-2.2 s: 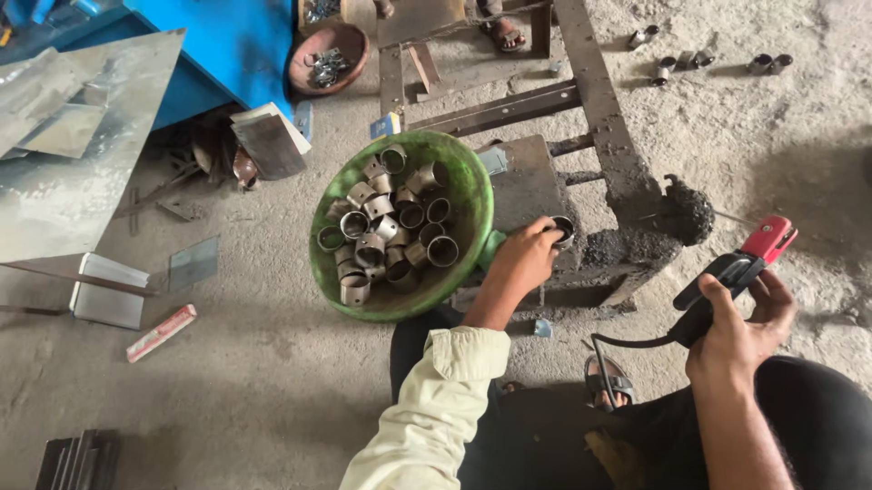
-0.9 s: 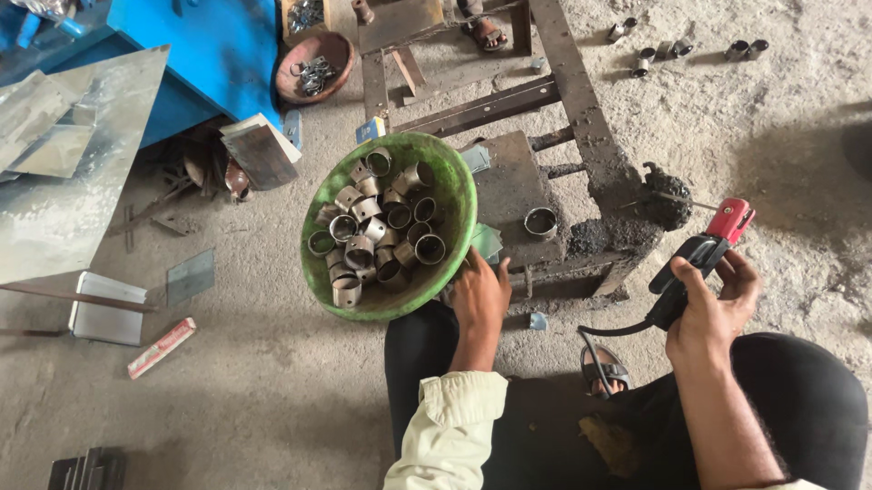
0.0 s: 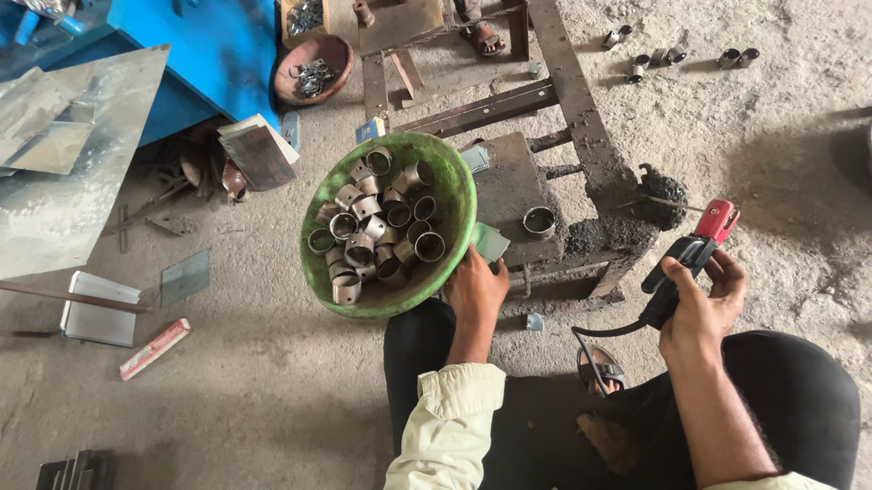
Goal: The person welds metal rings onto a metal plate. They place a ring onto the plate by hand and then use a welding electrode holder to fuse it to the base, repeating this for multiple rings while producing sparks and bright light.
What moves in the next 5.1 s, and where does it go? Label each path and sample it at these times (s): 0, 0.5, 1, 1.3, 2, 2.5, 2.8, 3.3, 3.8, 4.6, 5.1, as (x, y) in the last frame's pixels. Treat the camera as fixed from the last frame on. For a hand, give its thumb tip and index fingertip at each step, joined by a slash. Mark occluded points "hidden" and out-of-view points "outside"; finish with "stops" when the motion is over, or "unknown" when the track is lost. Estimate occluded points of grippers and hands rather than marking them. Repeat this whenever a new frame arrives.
red and black welding electrode holder: (692, 259) (680, 261) (667, 261) (653, 258) (605, 257) (593, 261) (588, 262) (589, 260) (590, 258) (588, 256) (592, 270)
small square metal plate: (489, 242) (534, 226) (533, 218) stops
left hand: (499, 262)/(462, 238) (532, 246)/(509, 226) (530, 236)/(513, 210) (533, 239)/(514, 211) (526, 244)/(524, 223) (523, 242)/(525, 233) (522, 243)/(526, 232) (524, 241)/(526, 231) (525, 241)/(527, 229) (523, 251)/(524, 237) (523, 237)/(525, 230)
right hand: (672, 264)/(714, 251) (664, 268)/(705, 254) (650, 268)/(690, 252) (634, 270)/(676, 250) (578, 288)/(628, 252) (566, 294)/(609, 254) (562, 297)/(604, 255) (563, 296)/(599, 253) (563, 292)/(604, 249) (570, 294)/(605, 252) (576, 305)/(609, 264)

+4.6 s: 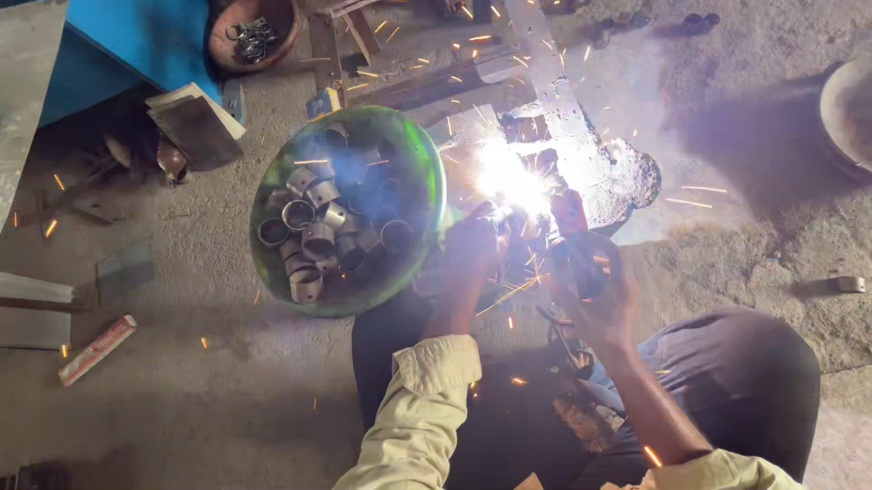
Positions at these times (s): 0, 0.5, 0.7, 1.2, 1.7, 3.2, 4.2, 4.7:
red and black welding electrode holder: (575, 242) (580, 258) (556, 279) (536, 287) (522, 284) (562, 257) (663, 226) (708, 218)
short steel ring: (395, 235) (395, 235) (395, 235) (395, 235) (395, 235) (395, 235) (428, 206) (480, 201)
left hand: (504, 234)/(504, 219) (505, 221)/(507, 213) (476, 200)/(482, 185) (428, 197)/(425, 183) (426, 198)/(421, 185) (326, 210)/(318, 189) (447, 216)/(438, 199) (519, 169)/(535, 153)
right hand: (555, 283)/(592, 238) (562, 294)/(598, 251) (552, 308)/(572, 266) (545, 315)/(544, 279) (535, 314)/(529, 280) (563, 287)/(573, 260) (621, 254)/(686, 221) (657, 247)/(729, 224)

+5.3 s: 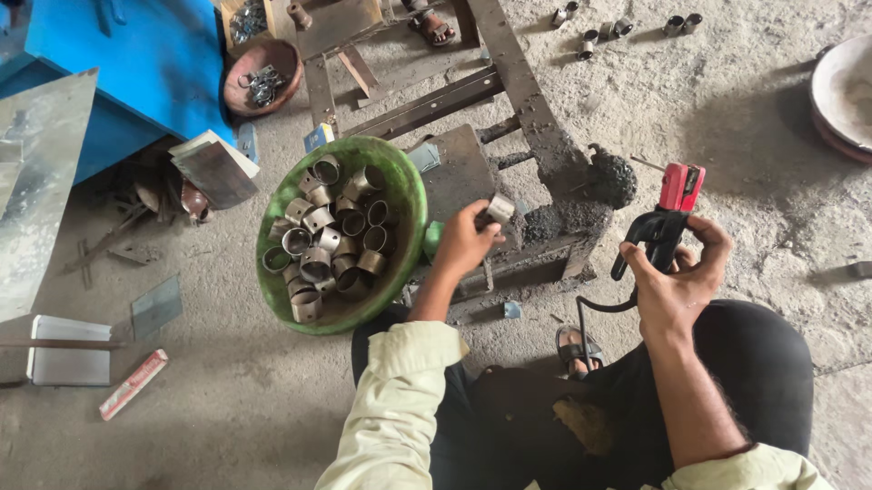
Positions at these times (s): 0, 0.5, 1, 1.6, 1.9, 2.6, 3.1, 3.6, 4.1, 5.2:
red and black welding electrode holder: (669, 219) (663, 221) (649, 220) (643, 224) (640, 226) (624, 234) (582, 247) (561, 254) (554, 254) (552, 253)
short steel ring: (499, 210) (497, 213) (474, 224) stops
small square metal plate: hidden hidden (446, 237) (451, 236) (465, 240) (483, 212) (486, 215) stops
left hand: (500, 228)/(501, 208) (488, 205)/(493, 196) (466, 256)/(427, 241) (464, 259)/(433, 231) (473, 256)/(447, 234) (487, 228)/(469, 208) (489, 231)/(467, 197) (485, 229)/(461, 205) (487, 232)/(485, 222) (482, 235)/(485, 225)
right hand: (629, 246)/(691, 223) (626, 250)/(682, 226) (614, 249)/(670, 224) (610, 253)/(663, 228) (606, 254)/(660, 225) (594, 261)/(646, 229) (560, 277)/(605, 242) (541, 287)/(580, 246) (534, 288)/(569, 248) (533, 287)/(566, 245)

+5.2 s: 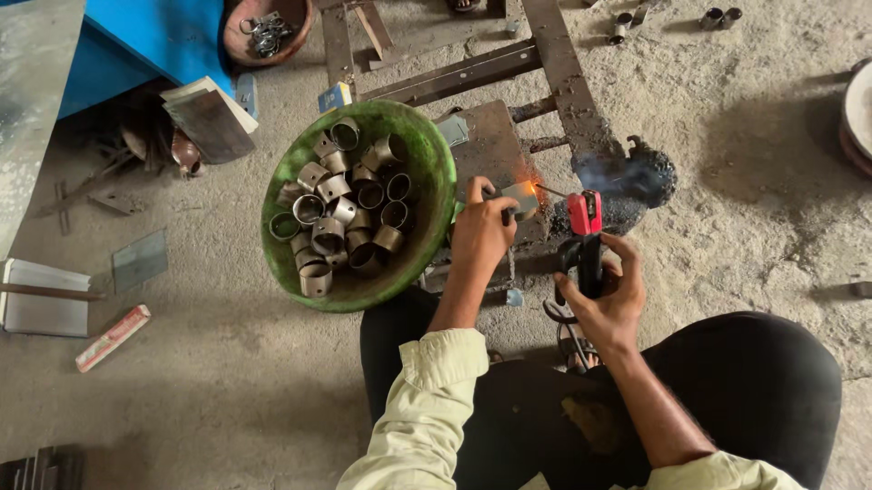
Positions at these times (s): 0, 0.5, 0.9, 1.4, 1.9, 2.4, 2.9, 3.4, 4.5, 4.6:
red and black welding electrode holder: (587, 242) (585, 243) (587, 240) (597, 243) (520, 278) (515, 274) (514, 274) (532, 274) (662, 237) (663, 237)
short steel ring: hidden hidden hidden hidden hidden hidden hidden hidden (375, 216) (431, 229)
left hand: (509, 215)/(513, 205) (508, 219)/(501, 202) (511, 219)/(502, 203) (507, 215)/(510, 199) (392, 195)/(383, 188) (389, 197)/(381, 189) (388, 195)/(383, 186) (367, 197)/(353, 182) (394, 224)/(379, 209) (437, 235)/(438, 222)
right hand: (562, 275)/(602, 236) (559, 276)/(600, 234) (562, 273)/(597, 234) (566, 279)/(615, 235) (526, 304)/(523, 272) (527, 301)/(519, 271) (525, 297)/(523, 275) (534, 303)/(542, 269) (667, 239)/(688, 227) (666, 238)/(687, 227)

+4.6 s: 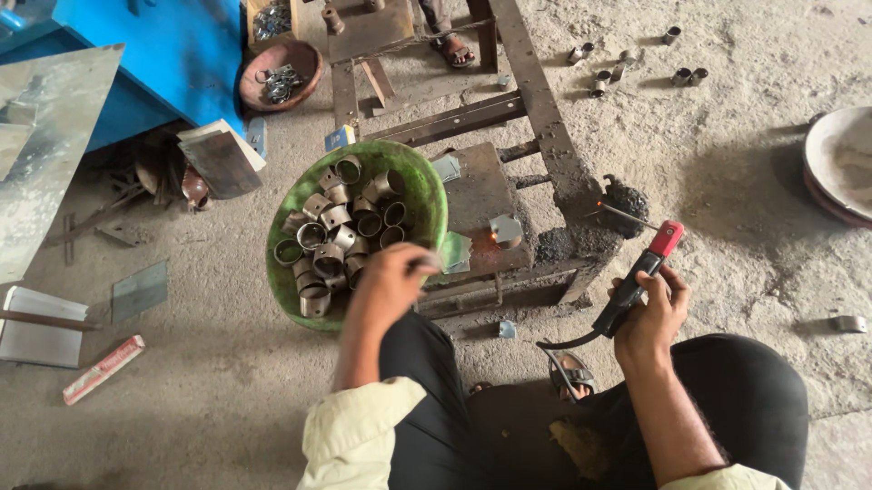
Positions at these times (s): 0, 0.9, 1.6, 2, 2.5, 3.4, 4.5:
red and black welding electrode holder: (640, 276) (664, 272) (664, 274) (661, 275) (654, 277) (641, 278) (612, 280)
short steel ring: (424, 264) (509, 242) stops
small square metal plate: hidden (454, 253) (464, 248) (481, 241) (504, 235) (514, 235) (515, 232)
left hand: (430, 271)/(432, 258) (495, 263)/(509, 247) (458, 274)/(445, 241) (471, 264)/(465, 231) (503, 251)/(483, 224) (519, 252)/(495, 224) (515, 250)/(504, 232)
right hand: (643, 277)/(663, 267) (667, 273)/(686, 263) (670, 277)/(687, 266) (667, 277)/(683, 266) (660, 279)/(675, 266) (646, 281)/(662, 268) (610, 288)/(632, 269)

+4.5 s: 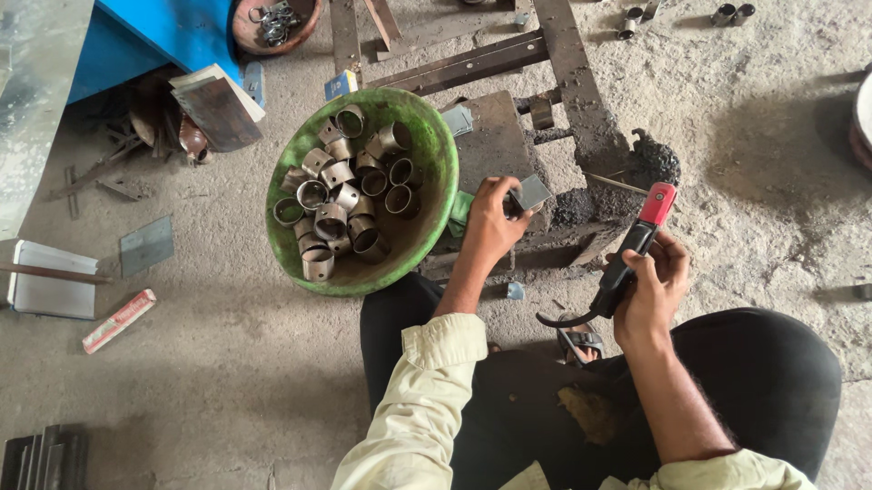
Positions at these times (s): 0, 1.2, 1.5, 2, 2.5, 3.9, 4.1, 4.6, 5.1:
red and black welding electrode holder: (635, 246) (612, 243) (614, 244) (611, 244) (611, 244) (594, 238) (590, 239) stops
left hand: (529, 212)/(519, 192) (525, 213)/(513, 201) (519, 211)/(510, 186) (522, 211)/(510, 182) (519, 210)/(510, 178) (506, 217)/(506, 209) stops
right hand: (633, 255)/(658, 234) (591, 264)/(638, 235) (594, 264)/(638, 236) (589, 265)/(636, 236) (590, 266)/(635, 236) (573, 266)/(616, 235) (569, 267)/(610, 235) (567, 271)/(605, 240) (566, 271)/(603, 241)

